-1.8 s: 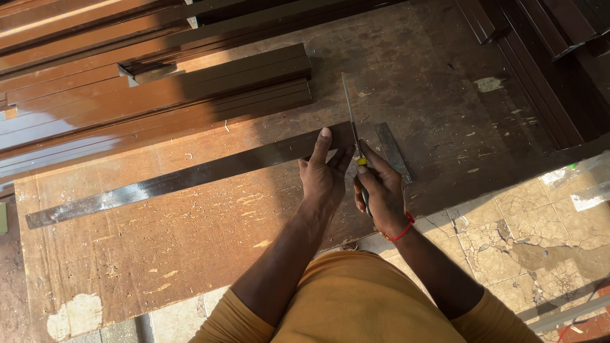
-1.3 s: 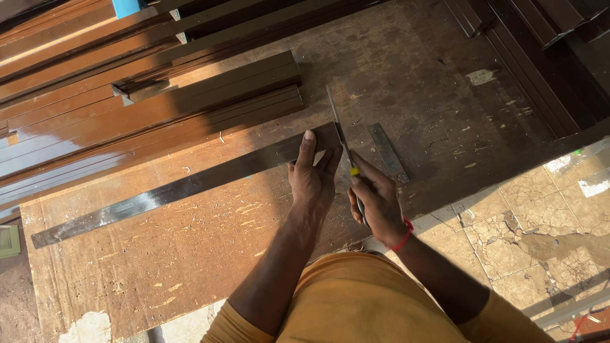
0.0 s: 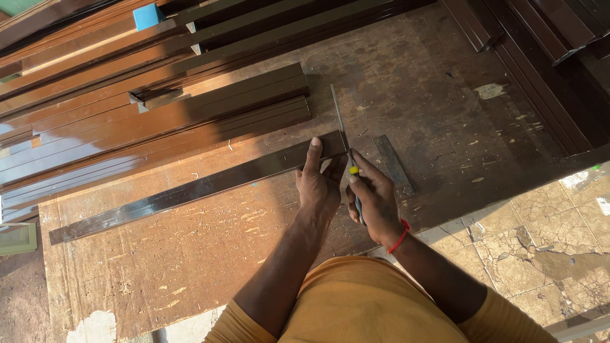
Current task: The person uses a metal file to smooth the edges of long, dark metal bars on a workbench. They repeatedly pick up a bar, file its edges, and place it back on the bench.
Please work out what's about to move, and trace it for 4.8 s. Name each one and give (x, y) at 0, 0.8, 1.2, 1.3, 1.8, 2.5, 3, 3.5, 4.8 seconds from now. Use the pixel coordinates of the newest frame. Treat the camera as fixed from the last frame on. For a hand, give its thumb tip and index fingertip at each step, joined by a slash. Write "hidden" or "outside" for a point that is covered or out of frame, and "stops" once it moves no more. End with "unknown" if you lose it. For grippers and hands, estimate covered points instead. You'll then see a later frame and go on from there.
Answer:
metal file with yellow and black handle: (350, 157) (377, 180) (363, 182) (336, 194) (308, 214) (316, 175) (334, 180) stops
long dark brown metal bar: (200, 187) (179, 216) (179, 207) (179, 207) (155, 213) (165, 166) stops
long dark brown metal bar: (465, 21) (465, 21) (465, 21) (465, 21) (465, 21) (465, 21) outside outside (257, 93)
left hand: (313, 144)/(311, 147) (282, 180)/(281, 193) (288, 198)/(285, 199) (276, 206)/(274, 206) (199, 210)/(173, 222) (239, 212)/(235, 207) (289, 230)/(283, 228) (296, 226)/(292, 224) (302, 188)/(299, 174)
right hand: (351, 186)/(351, 156) (376, 199)/(376, 175) (362, 211)/(360, 183) (342, 221)/(334, 198) (311, 235)/(304, 214) (326, 194)/(325, 174) (494, 46)/(495, 50) (426, 55)/(423, 60) (308, 174)/(314, 152)

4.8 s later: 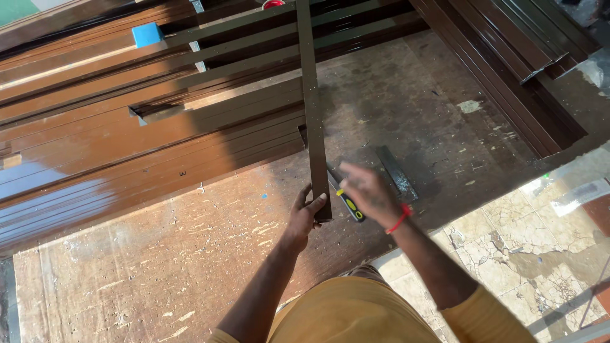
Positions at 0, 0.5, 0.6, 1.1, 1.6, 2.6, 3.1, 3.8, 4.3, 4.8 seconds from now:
metal file with yellow and black handle: (336, 186) (336, 186) (336, 186) (336, 186) (349, 203) (409, 243) (398, 206) (392, 194) (392, 181) (395, 224)
long dark brown metal bar: (311, 100) (300, 98) (298, 95) (293, 102) (296, 110) (341, 95) (341, 95) (337, 102) (337, 98) (330, 95)
left hand: (322, 194)/(313, 182) (309, 190)/(319, 192) (309, 189)/(320, 192) (305, 182)/(322, 189) (290, 158)/(329, 164) (355, 121)/(388, 133) (356, 123)/(384, 131) (353, 126)/(379, 133) (351, 127)/(375, 135) (345, 128)/(371, 137)

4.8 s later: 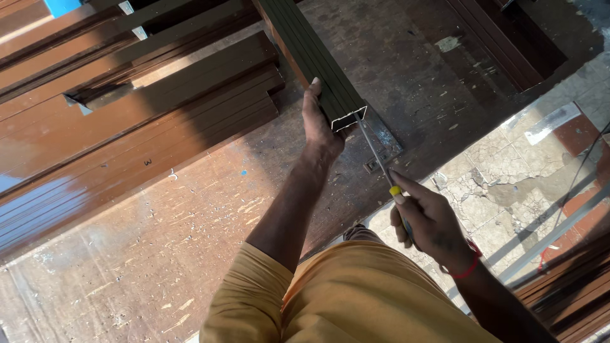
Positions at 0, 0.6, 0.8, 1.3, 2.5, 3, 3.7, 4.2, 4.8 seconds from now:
metal file with yellow and black handle: (386, 175) (387, 151) (392, 164) (409, 180) (383, 140) (375, 168) (394, 162) (393, 143) (381, 169)
long dark brown metal bar: (297, 43) (292, 34) (287, 32) (291, 42) (281, 30) (270, 30) (280, 29) (281, 30) (285, 38)
right hand: (395, 187)/(387, 161) (397, 167)/(382, 144) (394, 172)/(381, 149) (425, 224)/(429, 187) (396, 185)/(392, 142) (382, 192)/(377, 146) (408, 201)/(407, 163) (399, 183)/(404, 147) (392, 191)/(385, 158)

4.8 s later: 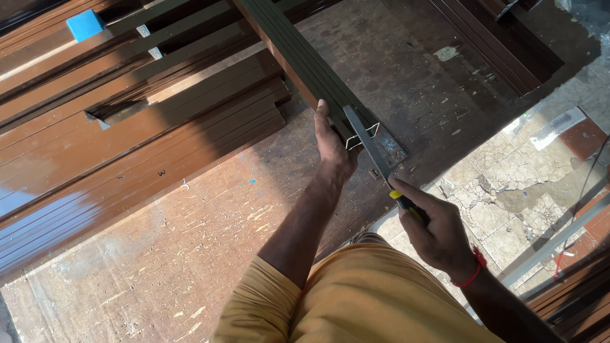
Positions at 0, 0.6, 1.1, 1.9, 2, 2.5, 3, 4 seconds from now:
metal file with yellow and black handle: (385, 175) (395, 171) (385, 146) (386, 161) (394, 176) (381, 179) (366, 157) (390, 154)
long dark brown metal bar: (291, 54) (284, 58) (286, 51) (276, 51) (277, 52) (285, 51) (287, 52) (308, 45)
left hand: (319, 103)/(354, 106) (312, 107)/(345, 111) (324, 108)/(349, 113) (308, 103)/(344, 105) (305, 103)/(343, 106) (318, 101)/(337, 107) (316, 102)/(347, 106) (348, 111)/(384, 89)
right hand: (396, 197)/(388, 165) (410, 202)/(409, 170) (399, 189)/(395, 153) (397, 192)/(397, 157) (407, 212)/(407, 176) (398, 207)/(389, 177) (380, 184)/(373, 153) (390, 189)/(385, 160)

